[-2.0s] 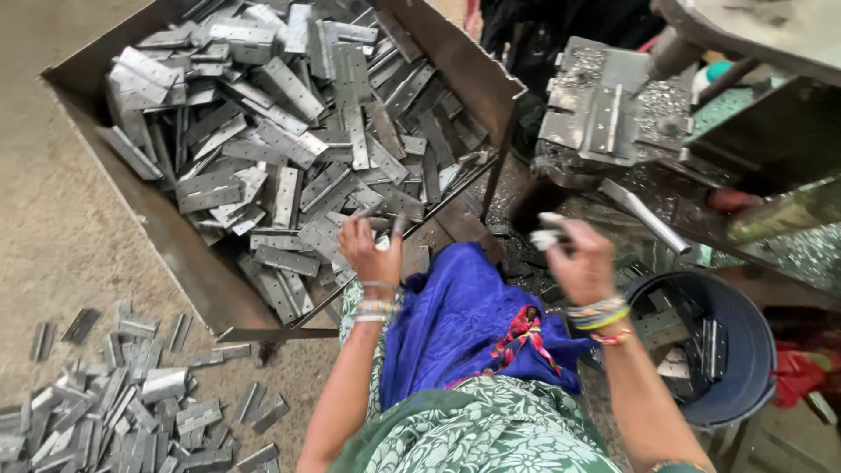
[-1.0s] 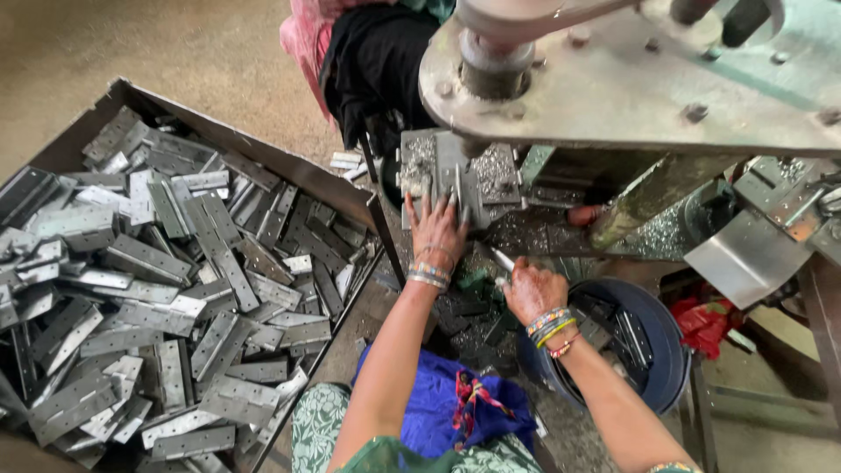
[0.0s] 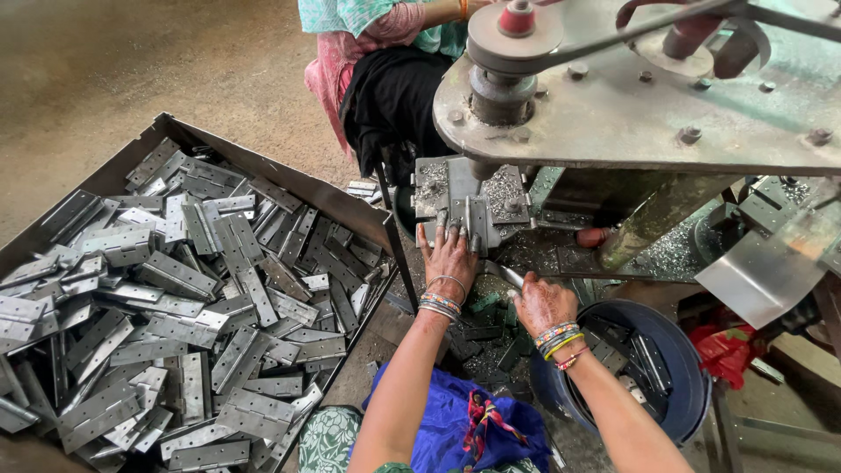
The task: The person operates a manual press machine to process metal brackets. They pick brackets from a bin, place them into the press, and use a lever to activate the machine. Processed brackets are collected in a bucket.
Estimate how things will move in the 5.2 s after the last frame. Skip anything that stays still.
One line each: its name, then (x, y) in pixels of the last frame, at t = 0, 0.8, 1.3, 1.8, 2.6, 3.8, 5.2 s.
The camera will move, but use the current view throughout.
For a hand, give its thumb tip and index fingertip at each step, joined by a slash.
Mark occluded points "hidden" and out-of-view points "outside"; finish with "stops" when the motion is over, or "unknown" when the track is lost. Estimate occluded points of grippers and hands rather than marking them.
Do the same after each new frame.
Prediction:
steel press lever handle: (516, 280) (515, 278) (516, 278) (516, 280) (517, 279) (518, 317) (518, 322)
steel hinge bracket with holes: (467, 223) (467, 221) (468, 222) (468, 222) (469, 221) (468, 215) (470, 191)
left hand: (474, 252)/(462, 236) (473, 255)/(462, 236) (474, 255)/(463, 236) (473, 258)/(462, 238) (475, 255)/(462, 235) (476, 248)/(463, 224) (481, 242)/(467, 217)
right hand: (514, 295)/(533, 287) (513, 295)/(531, 282) (513, 294)/(533, 284) (515, 297)/(533, 284) (514, 294)/(532, 284) (514, 329)/(528, 330) (511, 333)/(529, 336)

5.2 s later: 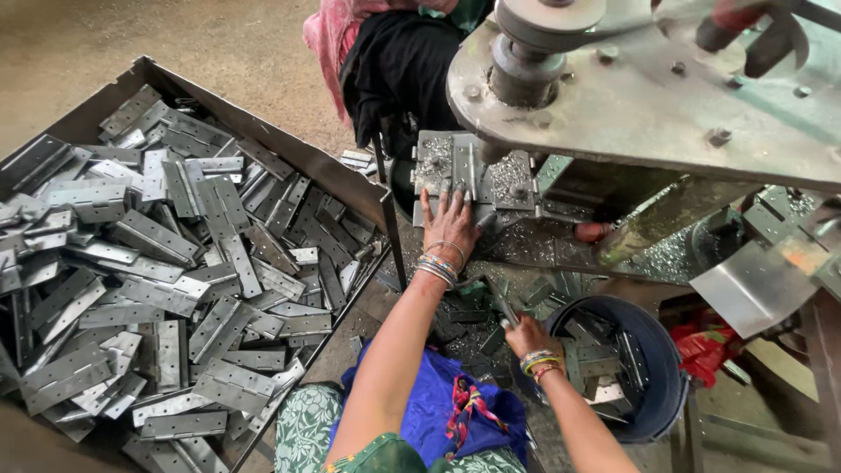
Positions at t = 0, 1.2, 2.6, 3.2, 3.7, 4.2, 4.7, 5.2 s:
steel press lever handle: (506, 310) (508, 309) (525, 281) (530, 282) (526, 274) stops
steel hinge bracket with holes: (470, 172) (470, 158) stops
steel hinge bracket with holes: hidden hidden hidden (234, 258) (354, 259) (425, 313) (441, 313) (466, 228)
left hand: (477, 227)/(465, 199) (483, 203)/(463, 177) (260, 252)/(220, 250) (243, 247)/(235, 244) (335, 261)/(339, 265) (425, 309)/(428, 298) (406, 304)/(424, 295) (464, 263)/(461, 235)
right hand: (498, 320)/(515, 324) (508, 324)/(521, 324) (524, 300)/(540, 296) (529, 299)/(546, 295) (458, 302)/(465, 261) (447, 345)/(436, 325) (469, 324)/(456, 319) (479, 246)/(473, 244)

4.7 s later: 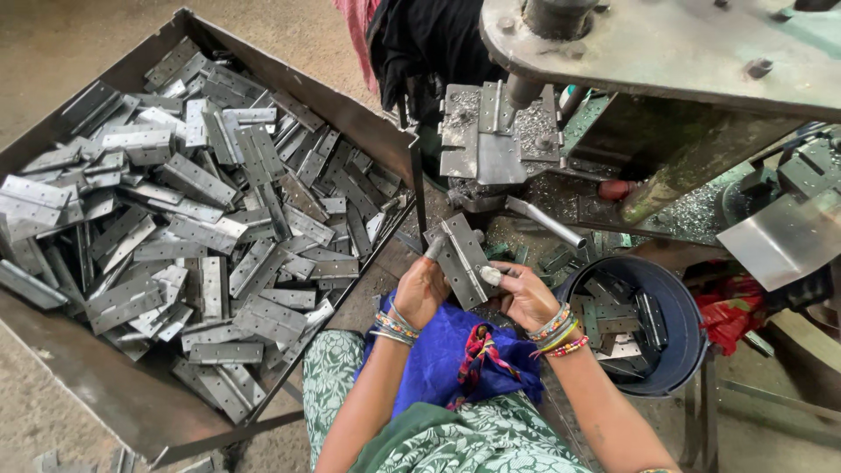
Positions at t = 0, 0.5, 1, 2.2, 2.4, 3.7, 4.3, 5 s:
steel press lever handle: (547, 222) (547, 222) (544, 227) (540, 255) (542, 253) (525, 270) (531, 267) (539, 253)
steel hinge bracket with holes: (464, 260) (492, 181) (493, 162) (496, 155) (496, 153) (497, 122) stops
left hand: (430, 251)/(447, 244) (488, 214)/(486, 187) (494, 184)/(486, 160) (487, 191)/(489, 156) (490, 188)/(489, 160) (495, 164)/(490, 139) (496, 174)/(488, 147) (501, 158)/(490, 130)
right hand: (491, 270)/(478, 266) (503, 199)/(497, 197) (547, 244)/(564, 234) (556, 280)/(563, 266) (556, 279)/(565, 267) (533, 299)/(535, 290) (541, 287)/(547, 269) (556, 275)/(560, 268)

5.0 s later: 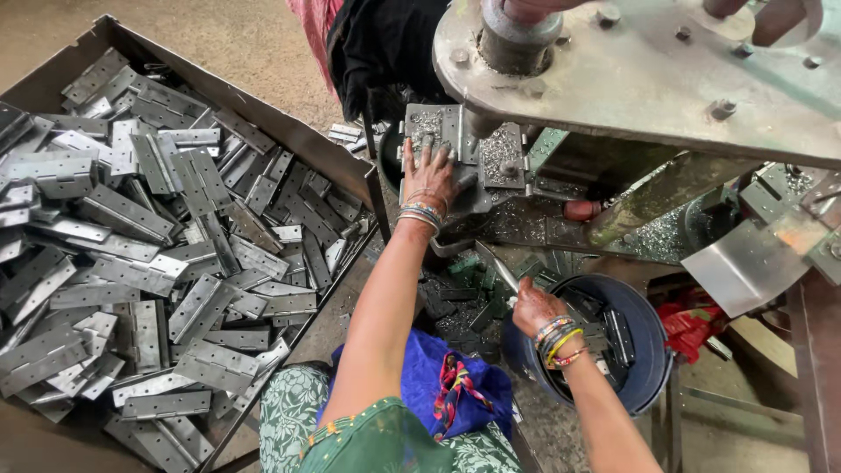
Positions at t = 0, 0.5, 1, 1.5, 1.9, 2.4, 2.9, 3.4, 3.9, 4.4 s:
steel press lever handle: (506, 275) (495, 288) (509, 269) (513, 260) (513, 260) (505, 275) (495, 289) stops
steel hinge bracket with holes: (460, 135) (459, 131) (465, 199) (488, 204) (458, 177) (459, 180) (457, 176) (458, 163) (458, 161) (460, 142)
left hand: (464, 180)/(452, 149) (464, 175)/(452, 148) (467, 240)/(479, 229) (453, 209)/(442, 187) (452, 225)/(444, 196) (458, 222)/(450, 193) (447, 219)/(448, 189) (446, 203)/(446, 178) (449, 203)/(448, 175) (454, 189)/(453, 165)
right hand: (524, 297)/(528, 289) (506, 312)/(513, 306) (513, 291)/(526, 269) (515, 215)/(517, 199) (482, 231)/(468, 203) (503, 290)/(518, 289) (487, 306)/(503, 309) (492, 298)/(502, 300) (485, 299)/(496, 297) (490, 302)/(503, 301)

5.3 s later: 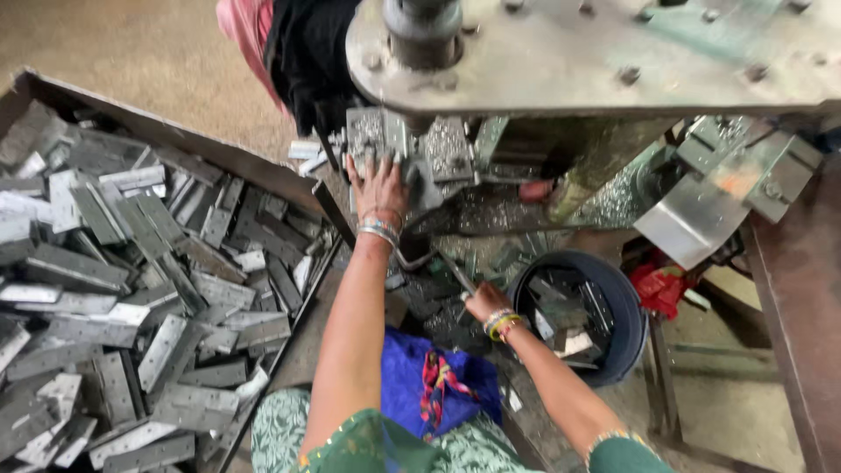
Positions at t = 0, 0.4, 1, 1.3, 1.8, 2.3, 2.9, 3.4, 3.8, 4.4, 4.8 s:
steel press lever handle: (461, 277) (461, 276) (465, 279) (465, 280) (459, 279) (455, 246) (458, 246) (456, 241) stops
left hand: (406, 185)/(397, 158) (404, 183)/(396, 154) (399, 176)/(397, 151) (396, 176)/(393, 153) (395, 197)/(381, 177) (392, 322)/(385, 306) (414, 348)/(406, 333) (434, 345)/(423, 335) (432, 345)/(419, 330) (429, 334)/(422, 325) (430, 333)/(424, 324)
right hand: (461, 290)/(477, 290) (462, 290)/(473, 286) (465, 292)/(483, 292) (460, 292)/(478, 295) (456, 294)/(465, 297) (453, 241)/(461, 239) (450, 226)/(462, 224) (447, 226)/(462, 227) stops

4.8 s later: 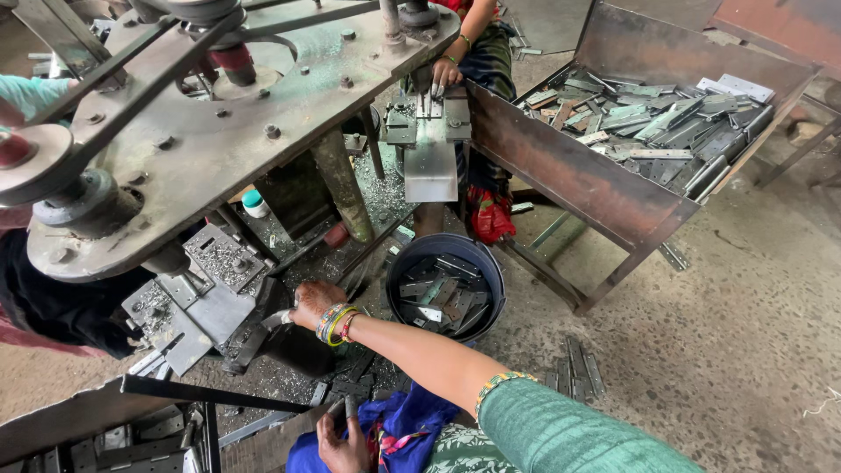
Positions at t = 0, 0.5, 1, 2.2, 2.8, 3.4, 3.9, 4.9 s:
steel press lever handle: (284, 317) (284, 317) (286, 313) (285, 314) (285, 316) (287, 316) (299, 303) (318, 288)
left hand: (349, 404)/(341, 402) (350, 409)/(340, 405) (345, 393)/(334, 393) (344, 403)/(335, 403) (346, 406)/(337, 405) (343, 413)/(331, 410) (345, 420)/(336, 414) outside
right hand: (285, 317)/(303, 309) (286, 318)/(304, 308) (289, 311)/(306, 305) (290, 315)/(304, 304) (291, 314)/(304, 304) (291, 315)/(304, 303) (300, 302)/(313, 291) (333, 276)/(334, 271)

